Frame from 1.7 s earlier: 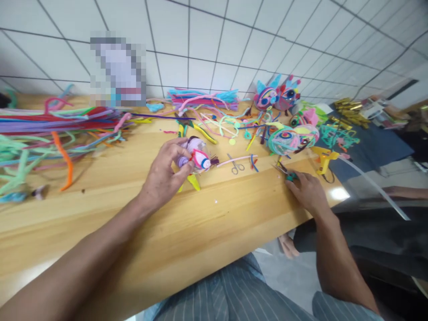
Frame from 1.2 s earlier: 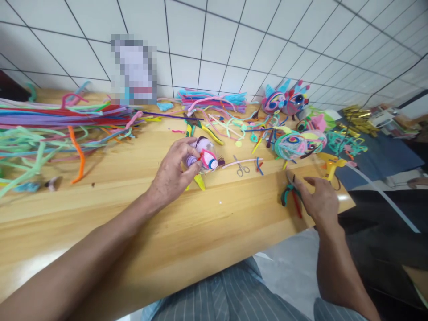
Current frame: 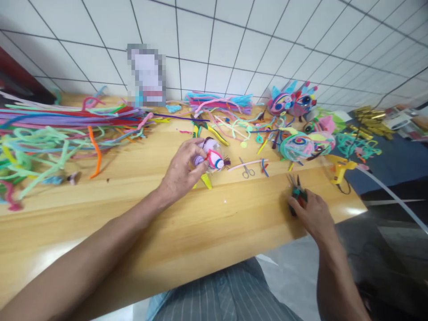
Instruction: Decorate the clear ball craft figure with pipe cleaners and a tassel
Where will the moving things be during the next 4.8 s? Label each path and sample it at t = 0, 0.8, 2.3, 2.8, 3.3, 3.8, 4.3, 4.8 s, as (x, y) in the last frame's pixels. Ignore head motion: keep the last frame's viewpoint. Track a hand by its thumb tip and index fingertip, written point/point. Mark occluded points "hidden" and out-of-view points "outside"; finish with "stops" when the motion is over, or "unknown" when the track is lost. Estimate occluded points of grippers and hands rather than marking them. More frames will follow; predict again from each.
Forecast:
green-handled pliers: (298, 193) (242, 172) (250, 159) (255, 159) (269, 148) (256, 145) (247, 140) (239, 141)
short red pipe cleaner: hidden (233, 176) (234, 178) (242, 171) (251, 161) (236, 155) hidden hidden
right hand: (290, 198)/(301, 192) (246, 178)/(238, 166) (238, 163)/(239, 145) (251, 162)/(253, 152) (271, 154)/(272, 156) (247, 155)/(237, 150) (235, 145)/(247, 162) (224, 147)/(235, 161)

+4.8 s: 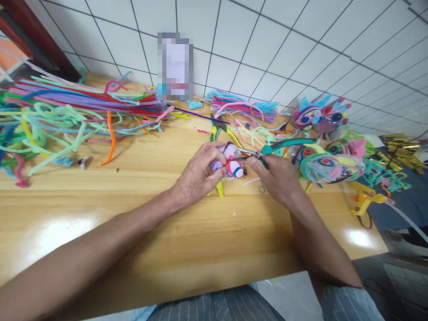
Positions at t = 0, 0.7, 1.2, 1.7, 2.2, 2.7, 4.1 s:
green-handled pliers: (263, 152) (262, 151) (262, 151) (260, 151) (260, 151) (259, 153) (277, 167)
left hand: (221, 168)/(223, 166) (224, 168)/(226, 164) (220, 157)/(226, 152) (226, 159)/(224, 149) (229, 159)/(222, 149) (231, 158)/(222, 149) (226, 156)/(226, 143)
right hand: (245, 156)/(253, 172) (244, 157)/(252, 172) (244, 156)/(250, 170) (242, 157)/(249, 170) (240, 157)/(248, 170) (241, 159)/(248, 171) (266, 170)/(269, 179)

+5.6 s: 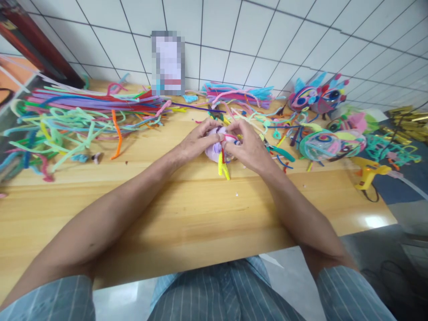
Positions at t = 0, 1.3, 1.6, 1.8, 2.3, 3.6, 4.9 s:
clear ball craft figure with yellow ears: (221, 144) (218, 141) (214, 131) (208, 119) (207, 113) (216, 132) (214, 122)
left hand: (223, 139)/(221, 130) (221, 119)/(222, 128) unknown
right hand: (224, 144)/(227, 133) (222, 140)/(219, 122) (222, 122)/(224, 105) (236, 112)/(236, 100) (234, 132)/(221, 136) (228, 134)/(217, 139) (242, 127)/(241, 101)

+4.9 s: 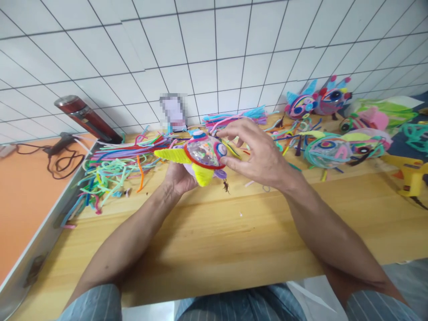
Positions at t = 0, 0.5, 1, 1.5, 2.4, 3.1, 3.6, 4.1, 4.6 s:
clear ball craft figure with yellow ears: (204, 154) (201, 154) (197, 152) (198, 149) (197, 147) (193, 143) (215, 164) (217, 169) (214, 166)
left hand: (190, 142)/(205, 138) (190, 144)/(203, 136) (187, 146)/(203, 140) (186, 145)/(202, 136) (178, 135)/(196, 129) (176, 132)/(195, 126) (202, 150)/(211, 154) (208, 155)/(211, 151) (212, 161)/(210, 150)
right hand: (221, 157)/(213, 140) (218, 160)/(211, 145) (217, 155)/(215, 135) (216, 158)/(209, 141) (216, 156)/(215, 137) (211, 166)/(214, 163) (238, 137)/(236, 136) (220, 174)/(207, 148) (219, 167)/(211, 158)

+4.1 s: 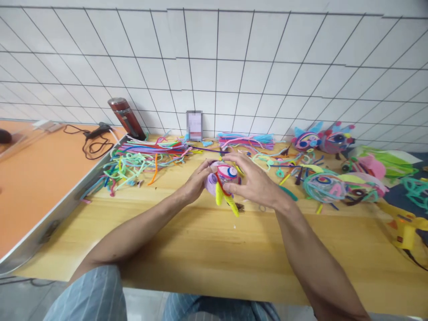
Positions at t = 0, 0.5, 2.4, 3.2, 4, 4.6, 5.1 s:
clear ball craft figure with yellow ears: (223, 179) (220, 176) (228, 170) (219, 163) (216, 164) (221, 158) (216, 157)
left hand: (218, 166)/(220, 163) (220, 172)/(220, 162) (218, 168)/(219, 157) (223, 177)/(218, 151) (203, 149)/(210, 155) (219, 174)/(213, 153) (207, 167)/(212, 147)
right hand: (225, 184)/(218, 160) (224, 178)/(220, 169) (238, 162)/(235, 166) (229, 155)/(234, 159) (214, 173)/(226, 152) (221, 164)/(232, 149) (238, 153)/(239, 156)

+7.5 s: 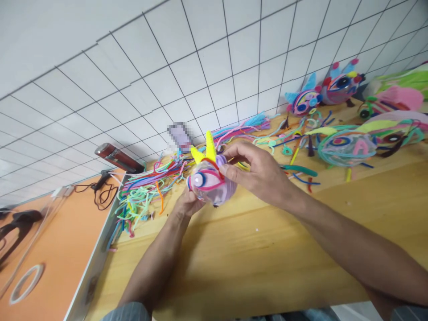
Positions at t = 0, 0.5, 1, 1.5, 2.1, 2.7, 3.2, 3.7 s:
clear ball craft figure with yellow ears: (212, 180) (196, 171) (208, 185) (221, 181) (213, 180) (195, 178) (202, 170) (219, 164)
right hand: (219, 167)/(220, 166) (230, 154)/(231, 141) (258, 153)/(247, 132) (246, 162)/(238, 140) (246, 168)/(209, 147) (215, 165)/(214, 164) (213, 176)/(216, 166) (224, 164)/(229, 160)

